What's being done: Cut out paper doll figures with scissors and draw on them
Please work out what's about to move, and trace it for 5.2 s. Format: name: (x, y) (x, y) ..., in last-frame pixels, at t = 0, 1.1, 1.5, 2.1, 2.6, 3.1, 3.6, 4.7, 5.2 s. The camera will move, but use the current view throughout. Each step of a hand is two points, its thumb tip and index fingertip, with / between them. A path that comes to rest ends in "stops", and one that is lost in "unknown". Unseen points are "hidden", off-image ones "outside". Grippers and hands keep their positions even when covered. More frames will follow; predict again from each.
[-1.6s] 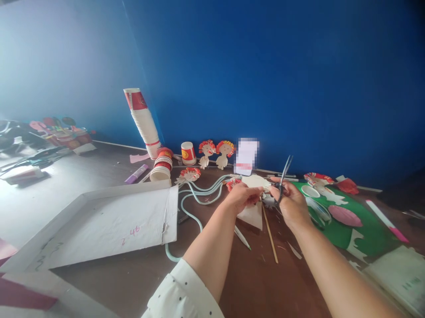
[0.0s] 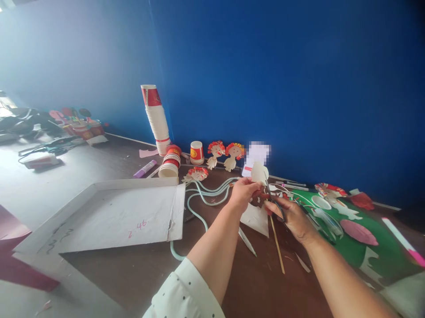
white paper doll cutout: (260, 174) (260, 173) (260, 174) (259, 174) (261, 176) (261, 176) (262, 177) (262, 180) (263, 183)
left hand: (265, 182)/(258, 184) (266, 182)/(258, 184) (266, 182)/(257, 184) (265, 182)/(257, 184) (267, 185)/(261, 186) (267, 185)/(261, 186) (266, 184)/(260, 189) (266, 183)/(260, 189) (271, 186)/(263, 193)
right hand: (265, 201)/(261, 196) (265, 201)/(260, 197) (265, 201)/(261, 197) (264, 203)/(261, 198) (265, 202)/(261, 199) (264, 204)/(261, 198) (266, 201)/(261, 197) (267, 200)/(263, 195) (269, 198)/(266, 203)

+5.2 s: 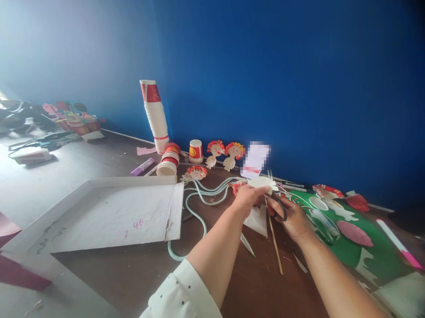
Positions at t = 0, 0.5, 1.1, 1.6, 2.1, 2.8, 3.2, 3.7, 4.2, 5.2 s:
black-handled scissors: (274, 196) (276, 195) (280, 197) (280, 197) (285, 195) (293, 191) (290, 193) (291, 193) (292, 193) (289, 193)
white paper doll cutout: (263, 183) (267, 183) (273, 185) (273, 186) (271, 184) (269, 190) (272, 185) stops
left hand: (270, 187)/(262, 193) (264, 178)/(259, 185) (272, 186)/(262, 191) (273, 187)/(263, 192) (270, 186)/(261, 190) (266, 189)/(263, 192) (269, 184)/(267, 188) (274, 194)/(268, 196) stops
right hand: (268, 199)/(265, 203) (270, 197)/(265, 198) (272, 196)/(274, 207) (272, 196)/(274, 207) unknown

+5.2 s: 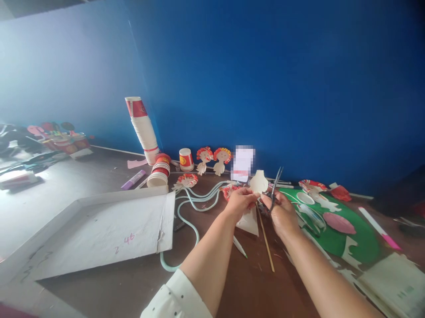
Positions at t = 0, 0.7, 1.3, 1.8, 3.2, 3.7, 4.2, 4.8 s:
black-handled scissors: (274, 191) (264, 198) stops
white paper doll cutout: (259, 183) (251, 174) (259, 181) (259, 179) (260, 180) (260, 181) stops
left hand: (262, 193)/(255, 196) (248, 182)/(244, 186) (254, 186)/(251, 190) (256, 186)/(250, 190) stops
right hand: (261, 194)/(265, 187) (259, 203)/(254, 201) (259, 205)/(254, 202) (256, 204)/(252, 202) (257, 206)/(254, 204) (257, 205)/(253, 203) (256, 205)/(257, 210) (256, 206)/(253, 203)

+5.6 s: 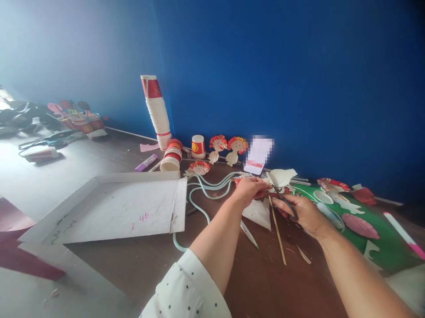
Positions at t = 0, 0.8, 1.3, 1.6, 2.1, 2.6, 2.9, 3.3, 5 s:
black-handled scissors: (280, 196) (274, 198) (284, 181) (277, 183) (281, 182) (280, 184) (281, 184) (284, 184) (287, 183)
white paper doll cutout: (281, 178) (265, 165) (267, 169) (264, 168) (266, 170) (263, 173) (266, 173) (262, 169) (272, 171)
left hand: (274, 182)/(266, 185) (265, 173)/(258, 177) (272, 177)/(267, 180) (268, 177)/(264, 181) (273, 179)/(264, 182) (273, 178)/(268, 178) (274, 179)/(270, 178) (270, 173)/(265, 174) (276, 182)/(270, 181)
right hand: (272, 199)/(270, 203) (268, 205)/(266, 197) (273, 177)/(273, 173) (269, 175)/(269, 169) (272, 176)/(270, 170) (268, 182)/(272, 175) (270, 182)/(272, 175) (273, 182)/(275, 178) (275, 180)/(277, 174)

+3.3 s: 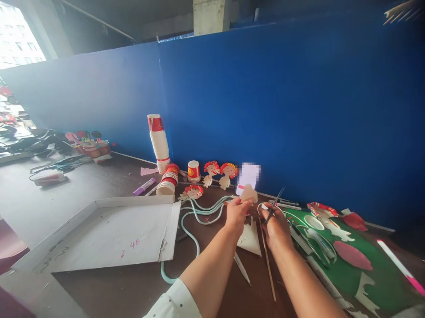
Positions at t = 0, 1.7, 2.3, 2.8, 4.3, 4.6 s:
white paper doll cutout: (249, 194) (259, 196) (258, 196) (255, 196) (259, 197) (259, 197)
left hand: (255, 199)/(252, 199) (261, 207)/(257, 206) (262, 208)/(259, 206) (257, 205)/(255, 205) (262, 210)/(258, 207) (256, 212)/(256, 206)

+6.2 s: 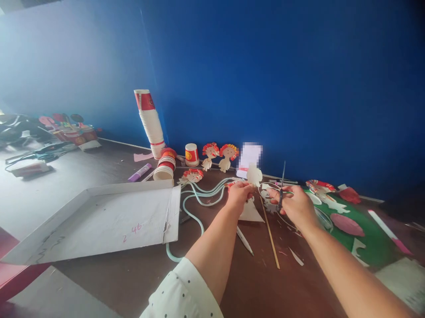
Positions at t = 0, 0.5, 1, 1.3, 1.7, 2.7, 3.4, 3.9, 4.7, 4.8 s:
black-handled scissors: (282, 189) (288, 226) (291, 234) (291, 234) (291, 234) (291, 234) hidden hidden hidden hidden
white paper doll cutout: (254, 176) (255, 177) (258, 177) (259, 177) (259, 179) (260, 176) (250, 209) (246, 212) (245, 216) (245, 216)
white marker with green end: (244, 240) (244, 240) (244, 240) (244, 240) (244, 240) (314, 245) (289, 207) (286, 217) (277, 221) (276, 221)
left hand: (258, 184)/(253, 188) (257, 185)/(254, 189) (259, 186)/(255, 190) (259, 186)/(256, 189) (260, 187)/(256, 189) (260, 185)/(258, 187) (246, 218)/(244, 219) (253, 240)/(258, 232) (256, 253)/(257, 240) (256, 254)/(257, 241)
right hand: (268, 193)/(278, 189) (292, 236)/(297, 228) (319, 219)/(317, 220) (314, 220)/(318, 227) (315, 234)/(321, 238) (316, 253)/(322, 261) (279, 207)/(278, 214) (276, 217)/(274, 218) (266, 227)/(265, 224) (266, 227)/(264, 224)

